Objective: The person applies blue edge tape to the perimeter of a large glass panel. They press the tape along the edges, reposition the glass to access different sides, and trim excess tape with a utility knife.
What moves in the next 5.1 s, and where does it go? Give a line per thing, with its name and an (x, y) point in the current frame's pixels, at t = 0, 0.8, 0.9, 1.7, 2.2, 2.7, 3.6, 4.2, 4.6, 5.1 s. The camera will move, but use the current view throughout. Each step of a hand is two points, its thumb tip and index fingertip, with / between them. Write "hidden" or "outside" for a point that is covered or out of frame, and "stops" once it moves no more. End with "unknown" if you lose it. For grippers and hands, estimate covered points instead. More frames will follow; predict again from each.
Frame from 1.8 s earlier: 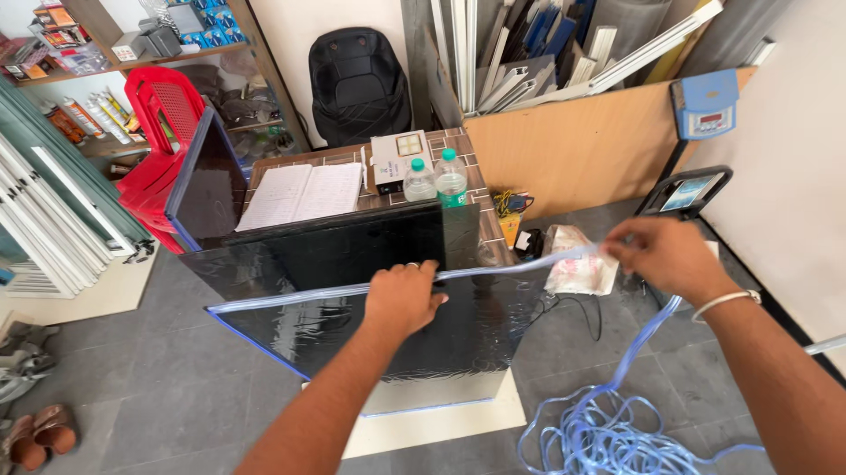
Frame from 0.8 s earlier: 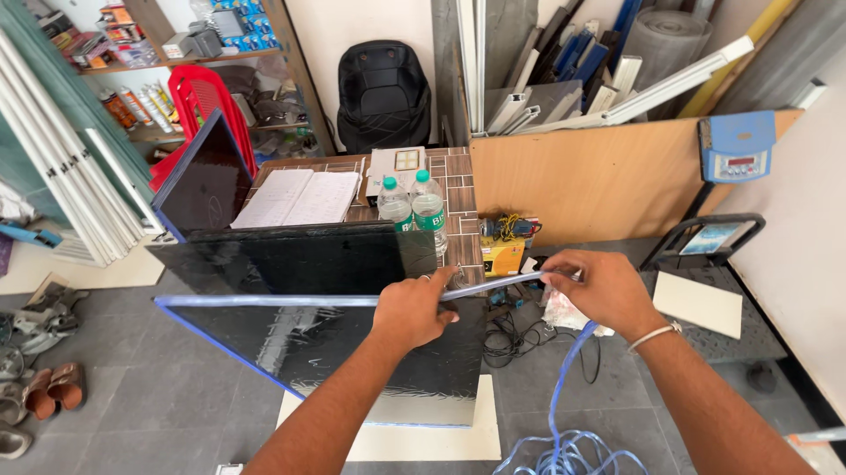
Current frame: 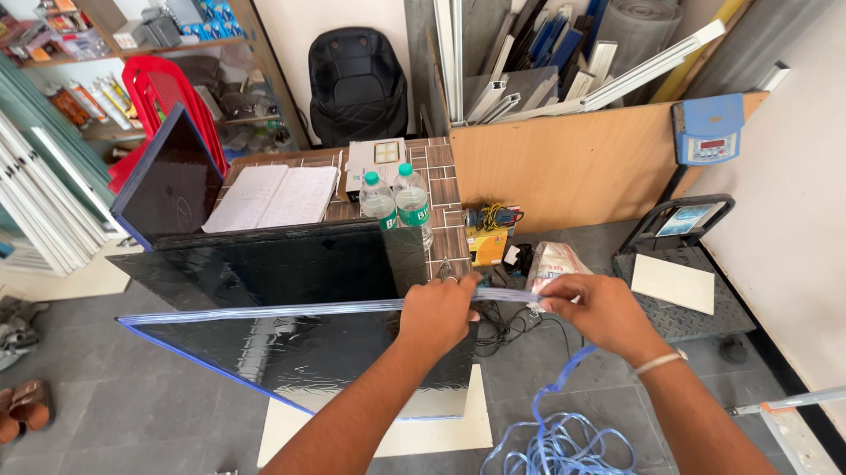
large dark glass panel with blue edging: (330, 356) (327, 335) (323, 334) (310, 355) stops
long blue edge tape: (571, 363) (498, 332) (496, 330) (491, 340) (512, 327) (509, 311) (509, 306) (510, 336) (516, 349) (503, 354)
dark utility knife: (446, 270) (446, 270) (442, 272) (522, 308) (467, 338) (477, 316) (476, 327) (528, 308) (509, 301) (489, 329)
left hand: (477, 317)/(475, 275) (476, 339)/(466, 298) (474, 340)/(459, 308) (485, 320)/(481, 310) (484, 317)/(480, 307) (481, 314)/(478, 303) (486, 310)/(483, 300) stops
right hand: (545, 306)/(545, 296) (453, 313)/(448, 292) (446, 316)/(440, 292) (542, 341)/(551, 329) (487, 359)/(501, 340) (493, 339)/(503, 337) (498, 337)/(508, 341) (529, 318)/(531, 304) (519, 305)/(527, 292) (523, 331)/(527, 324)

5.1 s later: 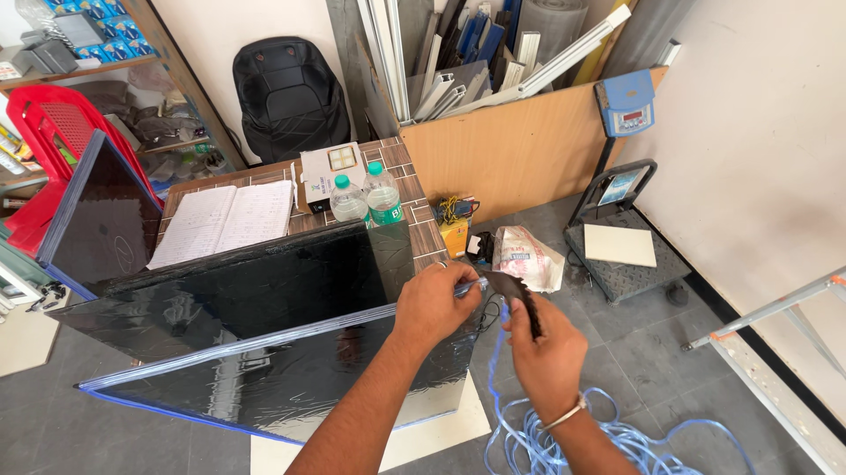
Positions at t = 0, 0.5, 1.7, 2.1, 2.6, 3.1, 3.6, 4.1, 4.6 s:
long blue edge tape: (501, 330) (500, 283) (488, 366) (495, 371) (485, 348) (503, 326) (496, 322) (507, 339) (493, 374)
dark utility knife: (516, 293) (506, 302) (495, 284) (499, 290) (499, 290) (527, 262) (491, 268) (515, 284) (501, 286)
right hand: (519, 302)/(519, 296) (504, 313)/(511, 307) (499, 307)/(507, 303) (497, 307)/(505, 307) (495, 299)/(506, 303) (531, 282)/(530, 241) (495, 283)/(486, 253) (511, 288)/(510, 289) (499, 298)/(505, 299)

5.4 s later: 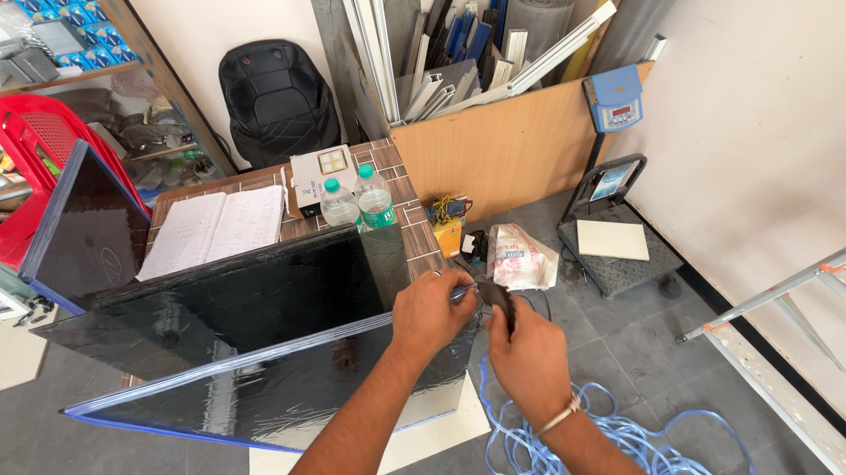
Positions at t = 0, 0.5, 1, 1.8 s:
long blue edge tape: (482, 369) (485, 364) (496, 326) (512, 336)
dark utility knife: (498, 300) (489, 277) (465, 283) (419, 252)
left hand: (472, 294)/(467, 283) (466, 294)/(461, 283) (465, 316)/(460, 304) (461, 315)/(457, 295)
right hand: (488, 302)/(493, 303) (494, 283)/(493, 288) (470, 281)/(472, 273) (489, 320)/(479, 301)

